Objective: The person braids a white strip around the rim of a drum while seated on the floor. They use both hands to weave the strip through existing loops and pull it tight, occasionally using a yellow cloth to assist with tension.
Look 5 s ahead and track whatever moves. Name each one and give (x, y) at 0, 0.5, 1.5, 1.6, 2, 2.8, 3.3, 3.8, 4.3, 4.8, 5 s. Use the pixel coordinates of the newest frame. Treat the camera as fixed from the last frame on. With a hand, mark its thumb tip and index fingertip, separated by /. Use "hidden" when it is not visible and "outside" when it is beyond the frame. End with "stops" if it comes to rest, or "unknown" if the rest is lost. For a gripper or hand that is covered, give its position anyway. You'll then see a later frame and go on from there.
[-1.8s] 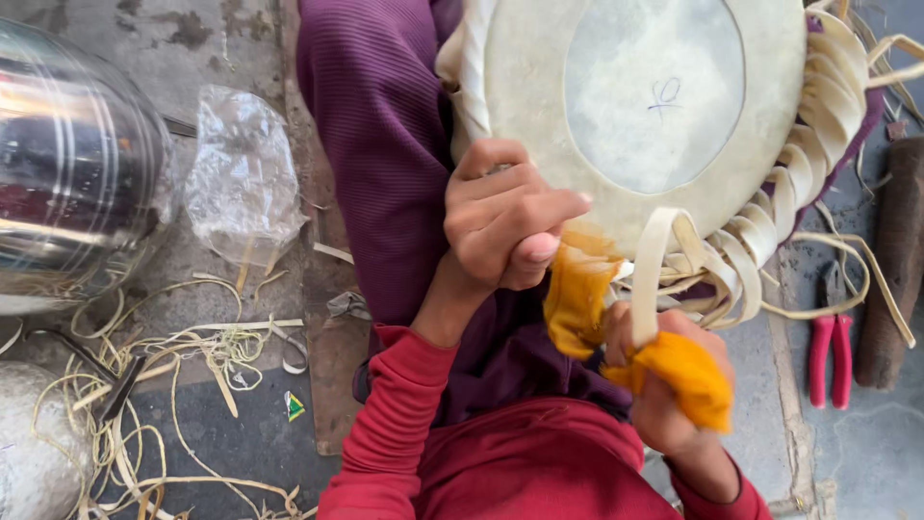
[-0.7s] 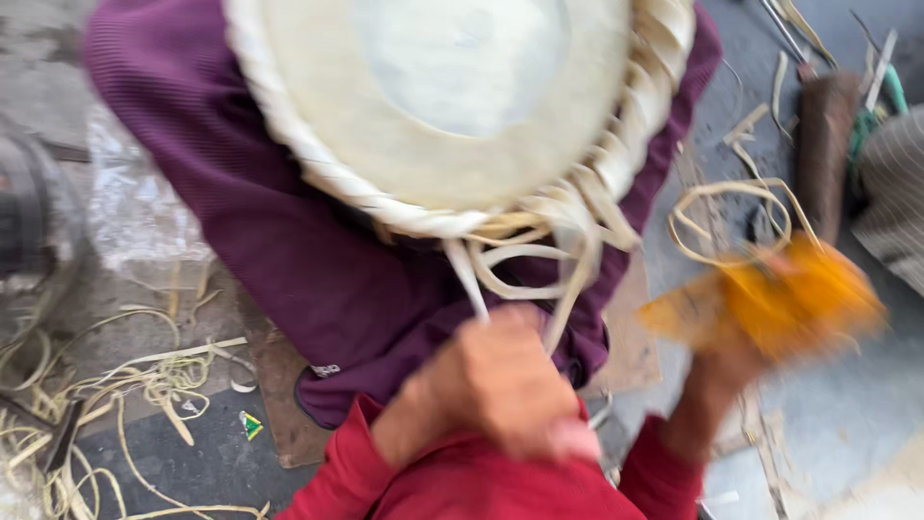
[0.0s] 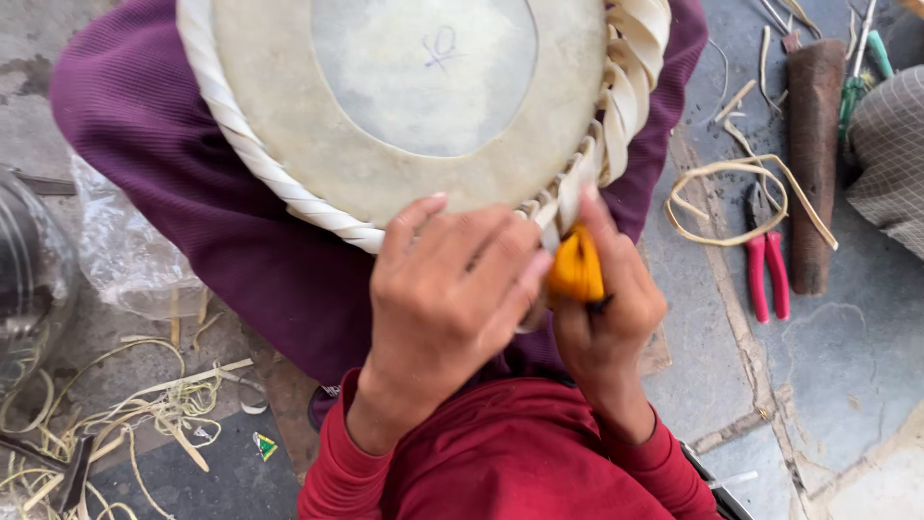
drum with cream skin head: (419, 79) (432, 84) (447, 85) (465, 90) (434, 73) (467, 105) (464, 100) (451, 88) (464, 116) (474, 110) (479, 119)
white rawhide strip: (546, 231) (551, 283) (560, 304) (563, 305) (547, 264) (568, 277) (513, 344) (544, 293) (567, 251) (541, 275) (550, 255)
yellow cloth with blue edge: (577, 267) (592, 252) (614, 304) (628, 303) (599, 275) (637, 307) (617, 235) (605, 230) (700, 287) (606, 232) (580, 254)
left hand: (531, 262)/(514, 228) (502, 265)/(490, 237) (513, 249)/(482, 246) (517, 240)/(488, 234) (513, 230)/(482, 224) (521, 260)/(471, 257) (550, 446)/(512, 397) (391, 238)/(432, 199) (455, 272)/(439, 243) (456, 304)/(430, 288) (437, 247)/(442, 245)
right hand: (573, 265)/(592, 206) (554, 242)/(549, 231) (609, 234)/(562, 240) (622, 238)/(573, 237) (590, 258)/(575, 221) (645, 213)/(631, 238) (569, 236)/(599, 214) (585, 224)/(580, 225) (711, 238)/(693, 225) (593, 226)/(618, 208) (567, 240)/(582, 222)

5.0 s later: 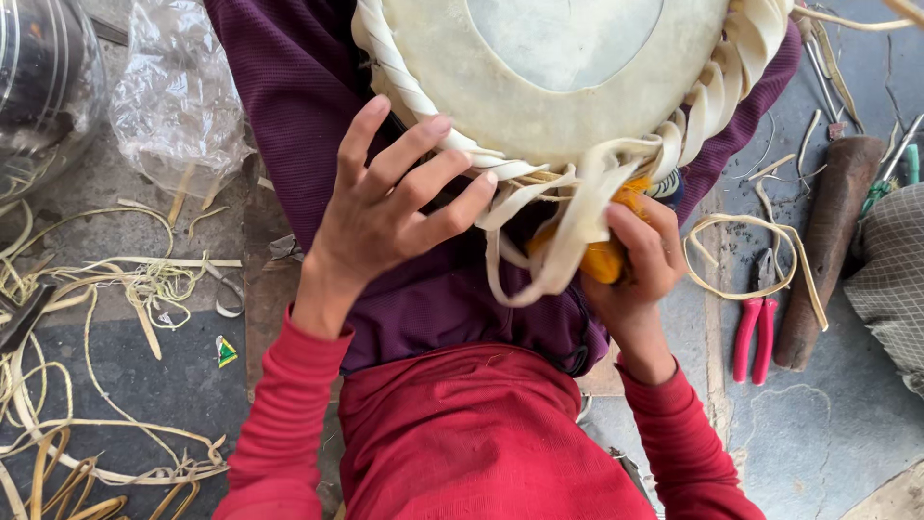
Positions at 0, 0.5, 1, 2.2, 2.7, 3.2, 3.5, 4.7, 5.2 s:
drum with cream skin head: (563, 61) (564, 55) (553, 90) outside outside outside outside (533, 48) (533, 50)
white rawhide strip: (570, 238) (591, 231) (643, 263) (622, 201) (620, 200) (532, 218) (548, 199) (581, 268) (574, 245)
yellow cloth with blue edge: (599, 246) (629, 232) (687, 455) (739, 324) (715, 177) (591, 200) (598, 205) hidden hidden
left hand: (475, 185)/(484, 178) (486, 188)/(502, 197) (515, 194)/(499, 188) (533, 174)/(554, 154) (594, 159)/(574, 158) (485, 200)/(489, 182) (516, 216)/(542, 179) (538, 246)/(556, 234) (538, 185)/(544, 172)
right hand: (589, 230)/(612, 213) (655, 220)/(644, 225) (780, 385)/(750, 373) (803, 345)/(813, 335) (712, 177)/(731, 158) (572, 192)/(608, 167) (582, 194)/(599, 178) unknown

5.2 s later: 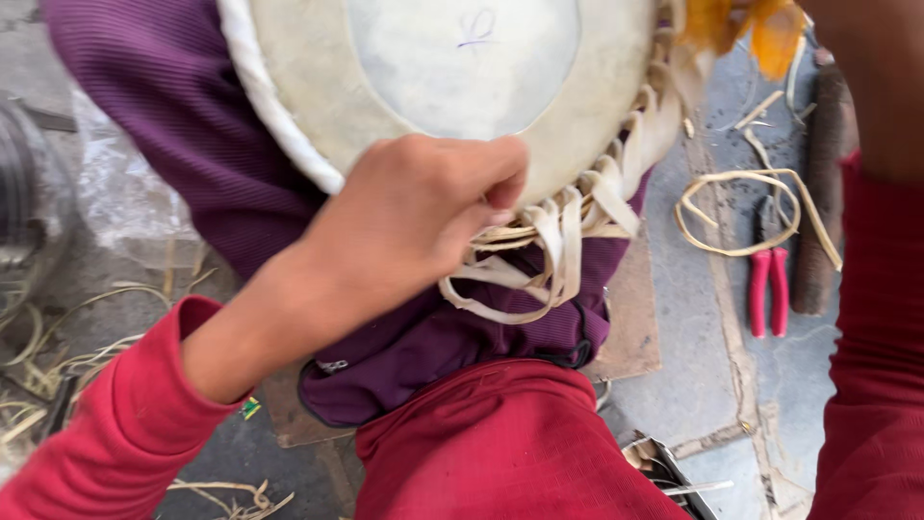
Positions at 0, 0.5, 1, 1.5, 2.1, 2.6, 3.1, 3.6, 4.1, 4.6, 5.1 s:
drum with cream skin head: (459, 79) (459, 66) (454, 76) (456, 62) (450, 70) (449, 76) (457, 100) (437, 151) (400, 195) (464, 269) (448, 219)
white rawhide strip: (549, 267) (549, 251) (541, 253) (565, 244) (452, 245) (339, 247) (378, 228) (527, 286) (488, 410) outside (470, 483)
yellow cloth with blue edge: hidden (753, 4) (647, 146) (748, 58) (656, 148) (643, 124) (658, 146) (647, 197) (634, 270) (738, 340) (682, 302)
left hand: (500, 211)/(503, 198) (469, 230)/(493, 212) (448, 243)/(469, 210) (487, 233)/(511, 217) (599, 213)/(596, 202) (551, 196)/(540, 195) (504, 258)/(502, 251) (487, 337)/(482, 328) (468, 394)/(466, 382) (550, 500)/(543, 456) (530, 440)/(526, 423)

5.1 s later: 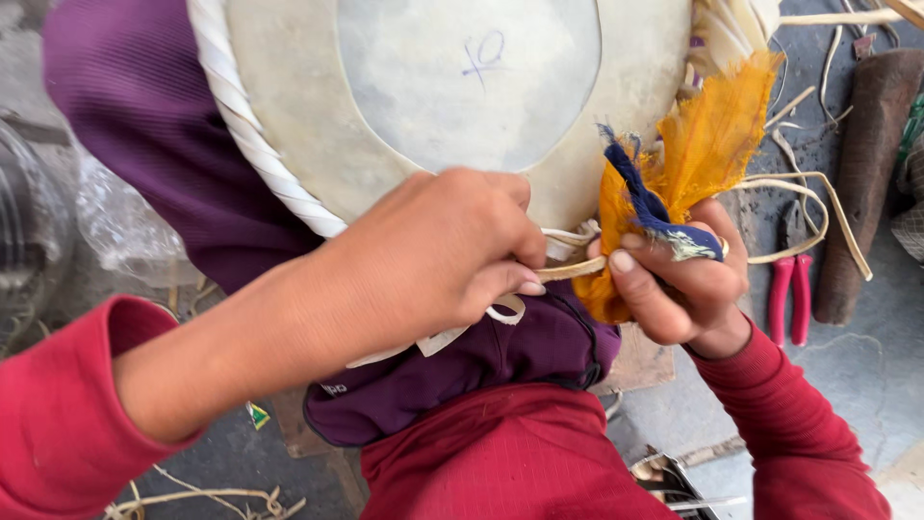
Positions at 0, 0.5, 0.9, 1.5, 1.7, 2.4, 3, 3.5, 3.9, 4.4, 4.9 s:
drum with cream skin head: (465, 84) (441, 88) (441, 104) (433, 92) (428, 87) (430, 35) (432, 28) (420, 45) (415, 55) (404, 58) (407, 69)
white rawhide strip: (484, 318) (541, 221) (528, 239) (504, 272) (499, 264) (378, 231) (265, 200) (259, 224) (256, 222) (242, 221) (246, 225)
yellow cloth with blue edge: (671, 181) (645, 145) (638, 139) (639, 126) (634, 121) (525, 171) (682, 160) (645, 162) (632, 163) (638, 147) (688, 168)
left hand: (535, 280)/(532, 269) (513, 256)/(504, 254) (516, 254)/(514, 252) (443, 252)/(429, 226) (454, 245)/(431, 216) (434, 225)/(432, 190) (429, 223)/(427, 206) (428, 239)/(425, 236) (442, 236)/(444, 224) (445, 253)/(442, 235) (444, 268)/(430, 251)
right hand: (620, 249)/(619, 239) (649, 251)/(584, 217) (619, 250)/(580, 218) (641, 235)/(581, 200) (609, 235)/(612, 194) (486, 250)/(468, 194) (630, 196)/(615, 146) (574, 231)/(583, 197) (578, 248)/(564, 197) (635, 176)/(640, 152) (694, 150)/(699, 130)

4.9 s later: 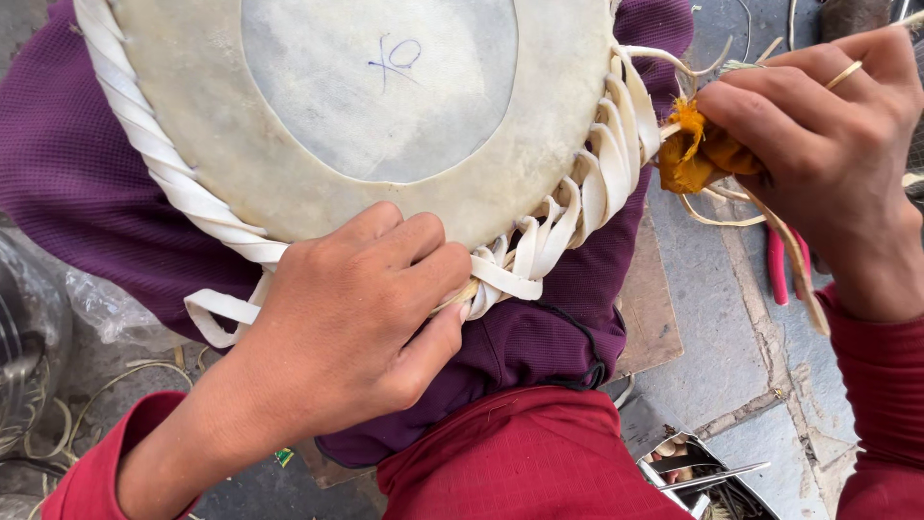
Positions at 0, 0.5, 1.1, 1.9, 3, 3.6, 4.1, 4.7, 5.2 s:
drum with cream skin head: (372, 101) (367, 119) (368, 115) (382, 126) (397, 140) (401, 144) (402, 145) (413, 116) (421, 114)
white rawhide strip: (224, 311) (213, 313) (223, 314) (519, 258) (489, 270) (501, 261) (483, 262) (362, 344) (386, 325)
yellow cloth with blue edge: (700, 149) (706, 160) (701, 170) (668, 181) (707, 162) (718, 171) (586, 231) (643, 178) (637, 194)
left hand: (451, 312)/(433, 296) (439, 316)/(423, 302) (428, 326)/(412, 312) (444, 259)/(428, 276) (402, 326)/(412, 298) (419, 271)/(419, 290) (405, 292)/(412, 300) (379, 283)/(365, 263) (364, 285)/(338, 289)
right hand: (703, 128)/(708, 106) (714, 141)/(718, 120) (706, 165)/(705, 136) (675, 194)/(687, 184) (710, 190)/(736, 177) (706, 226)/(705, 207) (585, 254)/(529, 209) (536, 246)/(528, 201) (552, 270)/(551, 234)

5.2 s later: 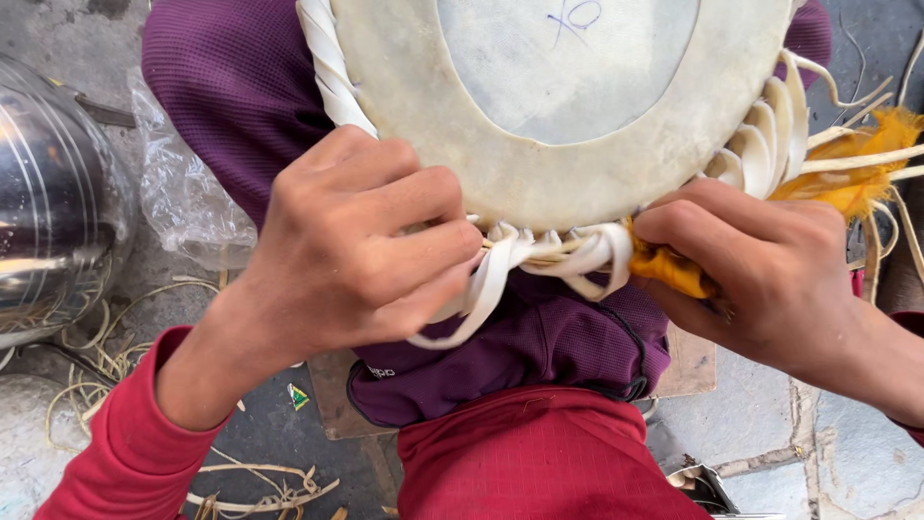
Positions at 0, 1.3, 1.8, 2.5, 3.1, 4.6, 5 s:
drum with cream skin head: (560, 90) (562, 127) (560, 112) (555, 102) (556, 101) (572, 88) (572, 88)
white rawhide strip: (484, 289) (529, 314) (546, 316) (544, 296) (544, 326) (607, 256) (550, 310)
yellow cloth with blue edge: (751, 217) (719, 270) (741, 244) (762, 235) (759, 236) (800, 157) (897, 281)
left hand: (468, 245)/(448, 244) (518, 277)/(549, 268) (520, 273)/(543, 244) (544, 251)/(564, 215) (537, 269)/(560, 277) (620, 302)/(598, 307) (538, 355)/(520, 346)
right hand: (634, 276)/(647, 238) (634, 306)/(663, 289) (662, 298)/(663, 278) (617, 292)/(628, 255) (638, 304)/(628, 258) (714, 204)/(716, 199) outside

